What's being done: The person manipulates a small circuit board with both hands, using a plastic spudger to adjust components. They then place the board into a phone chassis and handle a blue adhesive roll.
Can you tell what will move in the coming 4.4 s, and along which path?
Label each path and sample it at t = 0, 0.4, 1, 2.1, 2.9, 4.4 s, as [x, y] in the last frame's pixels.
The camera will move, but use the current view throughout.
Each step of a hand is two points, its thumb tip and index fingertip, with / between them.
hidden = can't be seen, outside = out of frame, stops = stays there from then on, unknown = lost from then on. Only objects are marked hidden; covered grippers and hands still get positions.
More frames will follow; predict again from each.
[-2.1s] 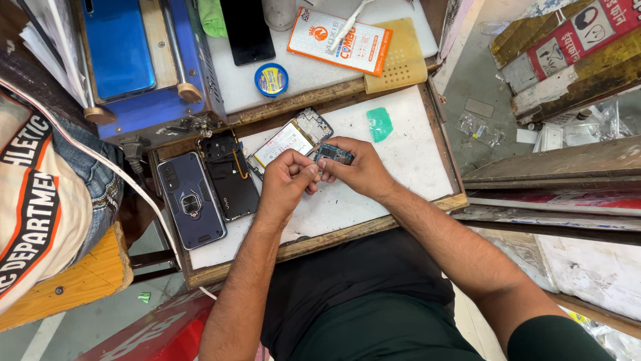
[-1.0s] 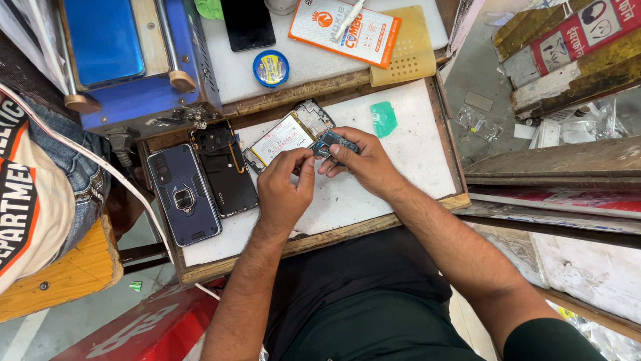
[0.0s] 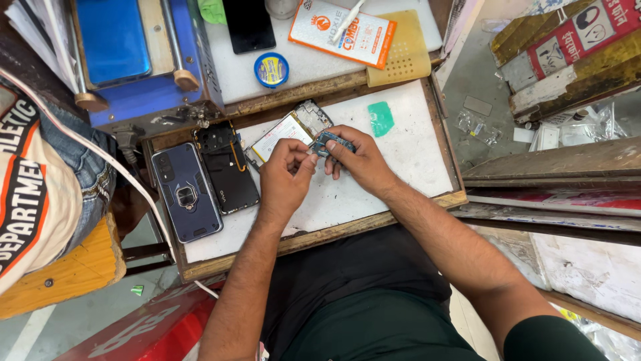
small blue circuit board: [330, 143] [327, 146] [321, 160] [320, 170] stops
left hand: [314, 156]/[306, 153] [308, 156]/[305, 153] [294, 168]/[297, 159] [300, 175]/[297, 174] [304, 174]/[298, 174] [289, 180]/[279, 163]
right hand: [330, 143]/[320, 141] [328, 148]/[321, 143] [317, 166]/[312, 152] [316, 174]/[311, 164] [316, 170]/[312, 164] [316, 168]/[312, 160]

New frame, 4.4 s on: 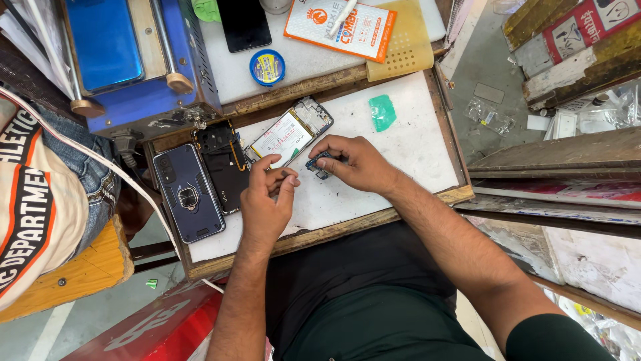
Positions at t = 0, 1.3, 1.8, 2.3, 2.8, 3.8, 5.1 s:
left hand: [292, 177]/[281, 161] [300, 167]/[298, 167] [302, 169]/[296, 170] [302, 168]/[297, 170] [306, 170]/[297, 175] [308, 167]/[302, 180] [299, 159]/[298, 157]

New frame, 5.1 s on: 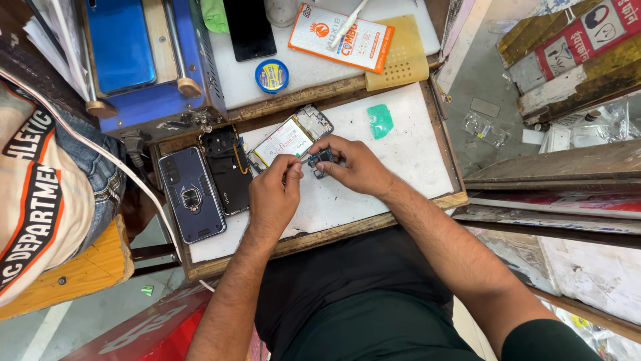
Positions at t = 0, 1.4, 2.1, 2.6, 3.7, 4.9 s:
left hand: [299, 164]/[299, 163] [307, 164]/[302, 168] [312, 163]/[309, 169] [313, 162]/[313, 173] [306, 166]/[303, 165] [299, 172]/[301, 167]

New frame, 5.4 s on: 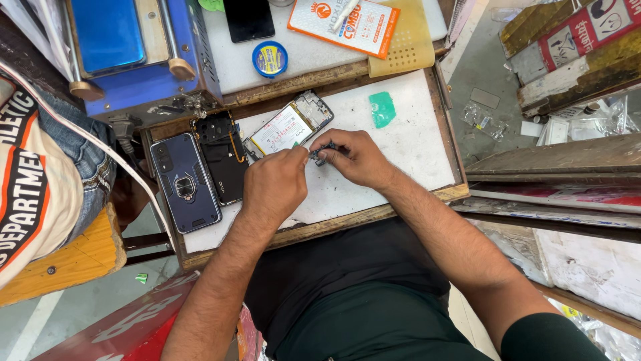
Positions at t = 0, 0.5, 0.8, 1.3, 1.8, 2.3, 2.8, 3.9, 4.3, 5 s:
left hand: [302, 159]/[301, 159] [305, 158]/[300, 157] [306, 159]/[301, 158] [304, 161]/[302, 160] [307, 160]/[301, 162] [310, 160]/[306, 165] [313, 169]/[311, 171] [313, 167]/[309, 161] [310, 166]/[305, 161] [318, 169]/[319, 165]
right hand: [319, 156]/[315, 149] [321, 153]/[317, 148] [320, 155]/[315, 149] [320, 156]/[316, 149] [320, 158]/[316, 150] [322, 157]/[317, 152] [323, 153]/[319, 149] [327, 157]/[325, 159] [326, 157]/[324, 158] [329, 141]/[321, 127]

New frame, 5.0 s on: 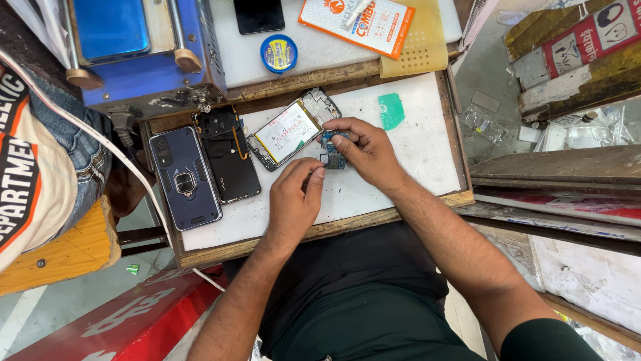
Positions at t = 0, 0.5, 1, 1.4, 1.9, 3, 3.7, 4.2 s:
small blue circuit board: [335, 148] [319, 142] [323, 143] [324, 144] [325, 144] [334, 141] [323, 154] [328, 148]
left hand: [322, 169]/[322, 165] [317, 162]/[323, 164] [300, 155]/[300, 151] [300, 157]/[303, 155] [306, 156]/[305, 156] [319, 160]/[319, 161] [309, 160]/[309, 169] [306, 161]/[305, 154]
right hand: [333, 140]/[325, 126] [329, 156]/[315, 123] [326, 150]/[315, 134] [325, 149]/[314, 132] [326, 149]/[318, 134] [336, 141]/[329, 138] [325, 157]/[322, 142] [330, 152]/[330, 141]

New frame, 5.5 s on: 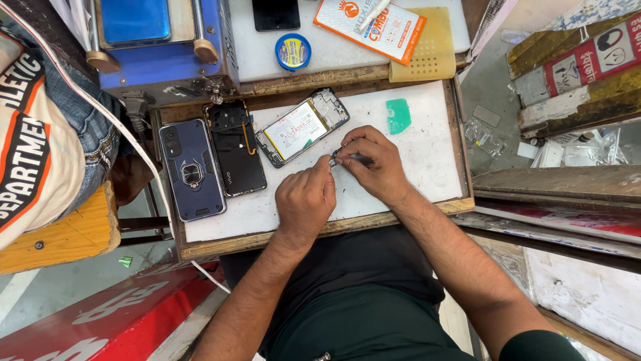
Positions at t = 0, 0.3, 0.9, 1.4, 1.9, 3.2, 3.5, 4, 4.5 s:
left hand: [327, 167]/[325, 156] [326, 166]/[324, 155] [320, 171]/[324, 162] [326, 169]/[324, 166] [323, 171]/[320, 171] [327, 164]/[323, 165] [326, 163]/[321, 164] [326, 164]/[324, 160] [329, 163]/[326, 166]

